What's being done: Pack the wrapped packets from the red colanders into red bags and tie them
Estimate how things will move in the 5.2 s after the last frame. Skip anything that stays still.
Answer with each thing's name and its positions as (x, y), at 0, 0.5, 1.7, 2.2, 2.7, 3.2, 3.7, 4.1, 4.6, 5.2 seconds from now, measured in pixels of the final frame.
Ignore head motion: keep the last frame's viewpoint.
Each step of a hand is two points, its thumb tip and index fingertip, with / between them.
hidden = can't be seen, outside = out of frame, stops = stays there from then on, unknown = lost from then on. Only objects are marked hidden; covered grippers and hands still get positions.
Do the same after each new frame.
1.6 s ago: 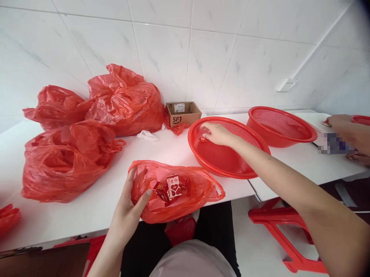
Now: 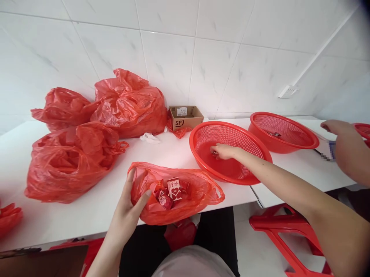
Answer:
small red plastic bag: (172, 193) (172, 193) (195, 229) (157, 208) (161, 198) (162, 193) (172, 185) (165, 196) (167, 177) (169, 196)
dark red and white packet: (214, 153) (185, 163) hidden hidden hidden hidden hidden hidden hidden hidden
left hand: (149, 185)/(133, 167) (148, 186)/(132, 168) (69, 175)/(80, 174) (185, 165)/(183, 158) (162, 137)/(163, 153) (160, 144)/(162, 161) (147, 158)/(163, 155) (153, 165)/(164, 155) (137, 168)/(149, 174) (164, 169)/(164, 181)
right hand: (215, 159)/(210, 154) (192, 159)/(185, 147) (242, 132)/(243, 118) (150, 132)/(155, 121) (178, 148)/(179, 137) (175, 165)/(177, 151) (167, 155)/(157, 144) (166, 155)/(167, 162) (173, 136)/(177, 144) (166, 157)/(160, 150)

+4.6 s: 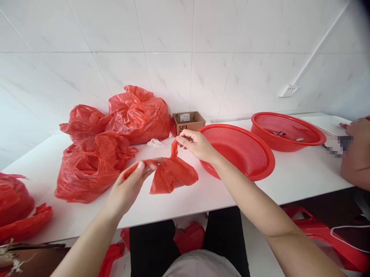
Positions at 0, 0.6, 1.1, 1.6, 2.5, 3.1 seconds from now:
small red plastic bag: (172, 174) (174, 191) (170, 179) (165, 189) (175, 197) (165, 207)
left hand: (147, 165)/(157, 172) (169, 167)/(169, 178) (168, 176)/(169, 174) (166, 172)/(163, 173) (161, 180)/(164, 174) (157, 177)/(162, 173)
right hand: (176, 139)/(179, 146) (170, 157)/(165, 151) (175, 172)/(171, 162) (169, 182)/(165, 171) (171, 180)/(172, 180) (172, 179)/(172, 183)

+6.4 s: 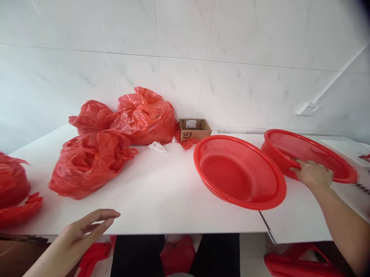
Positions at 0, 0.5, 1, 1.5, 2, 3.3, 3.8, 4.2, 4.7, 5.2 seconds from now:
small red plastic bag: hidden hidden hidden hidden hidden (123, 184) (152, 190) (150, 191) (158, 182) (170, 201)
loose red plastic bag with loop handle: hidden hidden hidden hidden (103, 147) (107, 143) (100, 144) (96, 145) (89, 143) (89, 143)
red plastic colander: (308, 156) (248, 129) (164, 195) (234, 166) (234, 163) stops
left hand: (110, 221)/(116, 215) (138, 209)/(145, 209) (87, 230)/(96, 222) (123, 205)/(129, 202) (114, 146)/(111, 143) (83, 139)/(81, 139) unknown
right hand: (292, 164)/(297, 161) (260, 175)/(249, 163) (209, 228)/(188, 230) (222, 183)/(216, 172) (179, 212)/(173, 211) (152, 186)/(154, 170) (154, 188)/(152, 186) (155, 188)/(154, 185) (164, 181)/(162, 177) (197, 197)/(196, 191)

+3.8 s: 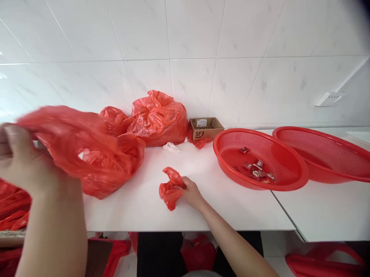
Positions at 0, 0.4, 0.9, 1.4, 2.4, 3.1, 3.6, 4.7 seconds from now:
small red plastic bag: (172, 189) (171, 190) (177, 181) (191, 200) (190, 198) (195, 200) (193, 208) (209, 237)
loose red plastic bag with loop handle: (122, 148) (117, 149) (114, 146) stops
dark red wrapped packet: (245, 150) (245, 150) (245, 150) (245, 150) (245, 150) (245, 150) (245, 150) (235, 158)
right hand: (174, 188)/(172, 186) (176, 187)/(174, 184) (184, 180)/(180, 177) (218, 195)/(216, 190) (217, 199)/(215, 176) (200, 201)/(193, 196) (227, 208)/(210, 198) (235, 165)/(231, 162)

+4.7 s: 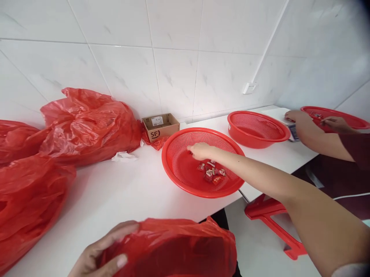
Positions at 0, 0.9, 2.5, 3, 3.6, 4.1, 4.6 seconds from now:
small red plastic bag: (173, 250) (149, 235) (148, 235) (152, 229) (153, 228) (147, 233) (156, 234)
dark red wrapped packet: (191, 153) (148, 211) stops
bunch of dark red packets: (207, 172) (207, 172) (155, 223) stops
bunch of red and white packets: (215, 167) (215, 167) (215, 167) (203, 162) (192, 157) (148, 224) (152, 241)
left hand: (126, 247)/(134, 227) (130, 224)/(122, 202) (129, 245)/(119, 219) (123, 242)/(112, 217) (123, 240)/(111, 216) (119, 242)/(110, 216) (120, 243)/(111, 217)
right hand: (193, 160)/(189, 157) (159, 216)/(160, 217) (150, 214)/(154, 208) (203, 167)/(197, 156) (188, 171)/(187, 164) (160, 226)/(141, 225) (220, 183)/(215, 177)

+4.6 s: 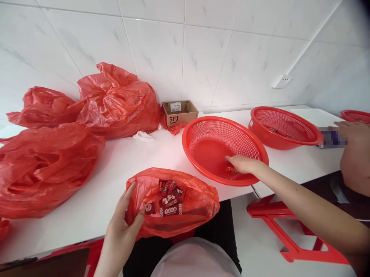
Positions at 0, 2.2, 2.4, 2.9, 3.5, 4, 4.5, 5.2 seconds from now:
small red plastic bag: (172, 203) (119, 246) (137, 224) (145, 196) (156, 188) (160, 178) (160, 206) (151, 191)
right hand: (233, 174)/(228, 168) (217, 134)/(211, 137) (154, 151)/(145, 155) (148, 150)/(144, 146) (147, 158)/(136, 147) (181, 126)/(183, 137) (131, 158)/(141, 169) (165, 181)/(159, 183)

